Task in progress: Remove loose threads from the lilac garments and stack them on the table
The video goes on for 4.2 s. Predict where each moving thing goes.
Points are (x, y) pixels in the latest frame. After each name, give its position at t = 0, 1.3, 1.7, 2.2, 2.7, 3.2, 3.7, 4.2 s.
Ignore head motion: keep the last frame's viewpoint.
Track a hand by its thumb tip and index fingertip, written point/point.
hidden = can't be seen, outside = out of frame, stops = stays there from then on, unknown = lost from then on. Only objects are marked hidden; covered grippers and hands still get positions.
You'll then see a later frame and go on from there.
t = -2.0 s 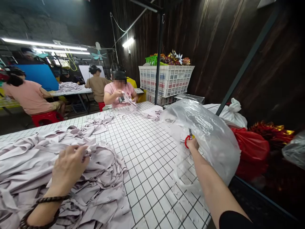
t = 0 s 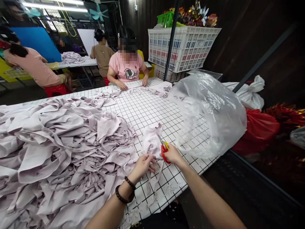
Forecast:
red and yellow scissors: (164, 149) (155, 135) (161, 143) (169, 156) (172, 162) stops
lilac garment: (152, 144) (148, 148) (152, 146) (156, 143) stops
left hand: (154, 154)/(154, 157) (143, 158)/(143, 156) (150, 155)/(155, 158) (157, 152)/(162, 157) (158, 154)/(161, 159) stops
right hand: (161, 154)/(163, 149) (158, 138)/(155, 134) (155, 148)/(154, 144) (161, 155)/(166, 153) (165, 168)/(174, 164) (165, 166)/(171, 164) (165, 168)/(168, 162) (165, 169)/(168, 162)

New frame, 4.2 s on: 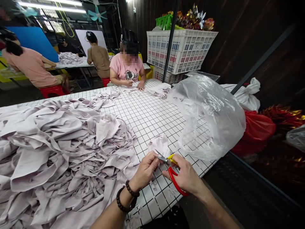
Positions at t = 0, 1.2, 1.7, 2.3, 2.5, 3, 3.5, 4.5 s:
red and yellow scissors: (171, 165) (175, 157) (171, 149) (166, 180) (164, 187) (172, 155) (175, 162) (173, 171)
lilac garment: (158, 148) (158, 150) (151, 157) (155, 160) (157, 159) (151, 159) stops
left hand: (159, 159)/(162, 164) (148, 152)/(151, 157) (144, 158)/(145, 159) (164, 165)/(166, 175) (168, 167)/(167, 174) (156, 162)/(159, 165) (155, 160)/(159, 163) (159, 166)/(162, 170)
right hand: (167, 172)/(169, 165) (169, 162)/(172, 159) (167, 152)/(165, 147) (168, 184)/(166, 181) (170, 192)/(167, 190) (163, 157)/(165, 154) (167, 166)/(171, 162) (169, 175)/(174, 173)

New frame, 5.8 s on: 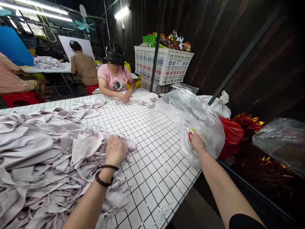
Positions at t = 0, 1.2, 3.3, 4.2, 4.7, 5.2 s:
red and yellow scissors: hidden (163, 150) (150, 175) (149, 183) (150, 182) (142, 159)
lilac garment: hidden (140, 165) (123, 168) (128, 170) (130, 168) (122, 168)
left hand: (127, 142)/(122, 137) (126, 159)/(124, 154) (128, 179)/(135, 179) (132, 181)/(135, 187) (132, 181)/(137, 185) unknown

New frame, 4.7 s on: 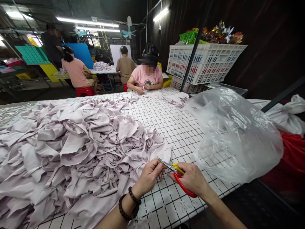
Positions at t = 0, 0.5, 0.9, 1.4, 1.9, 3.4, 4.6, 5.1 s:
red and yellow scissors: (177, 172) (169, 151) (159, 156) (168, 152) (185, 151) (180, 167) (179, 168) (208, 145)
lilac garment: (161, 153) (151, 154) (146, 151) (147, 155) (151, 156) (150, 158) (149, 157) (150, 144)
right hand: (173, 173)/(184, 175) (167, 152)/(167, 151) (154, 159)/(157, 155) (163, 155)/(165, 152) (177, 156)/(179, 154) (177, 172)/(184, 169) (175, 170)/(184, 172) (205, 147)/(211, 145)

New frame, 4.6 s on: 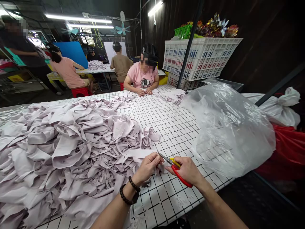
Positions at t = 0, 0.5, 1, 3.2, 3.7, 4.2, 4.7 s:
red and yellow scissors: (174, 165) (202, 141) (191, 142) hidden (212, 108) (228, 38) (192, 80)
lilac garment: (143, 156) (145, 143) (108, 100) hidden hidden hidden hidden
lilac garment: hidden hidden hidden hidden hidden (220, 106) (149, 165)
large clear plastic bag: (229, 127) (229, 127) (229, 127) (204, 118) (215, 118) (226, 131) (226, 131)
left hand: (161, 157)/(163, 162) (143, 146)/(143, 140) (127, 103)/(116, 101) (171, 128)/(170, 128) (179, 120)/(180, 120) (177, 128)/(164, 120) (159, 133)/(160, 134)
right hand: (169, 167)/(179, 169) (199, 144)/(204, 141) (196, 146)/(194, 142) unknown

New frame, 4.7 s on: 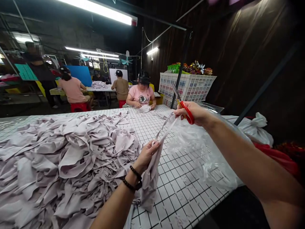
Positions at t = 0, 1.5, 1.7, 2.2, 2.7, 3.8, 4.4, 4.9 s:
red and yellow scissors: (183, 106) (171, 174) (170, 172) (170, 178) (168, 181) (170, 190) (182, 186) (177, 195)
lilac garment: (152, 172) (153, 182) (152, 180) (152, 180) (153, 174) (154, 175) stops
left hand: (160, 144)/(160, 146) (169, 202)/(163, 194) (165, 196)/(162, 189) (158, 189)/(162, 192) (154, 182)/(158, 186) (159, 183)/(161, 190) (162, 183)/(164, 190) (165, 185)/(166, 193)
right hand: (172, 113)/(178, 111) (162, 178)/(166, 177) (162, 174)/(164, 175) (162, 180)/(168, 178) (158, 182)/(163, 180) (166, 198)/(171, 191) (175, 185)/(176, 196) (176, 198)/(181, 200)

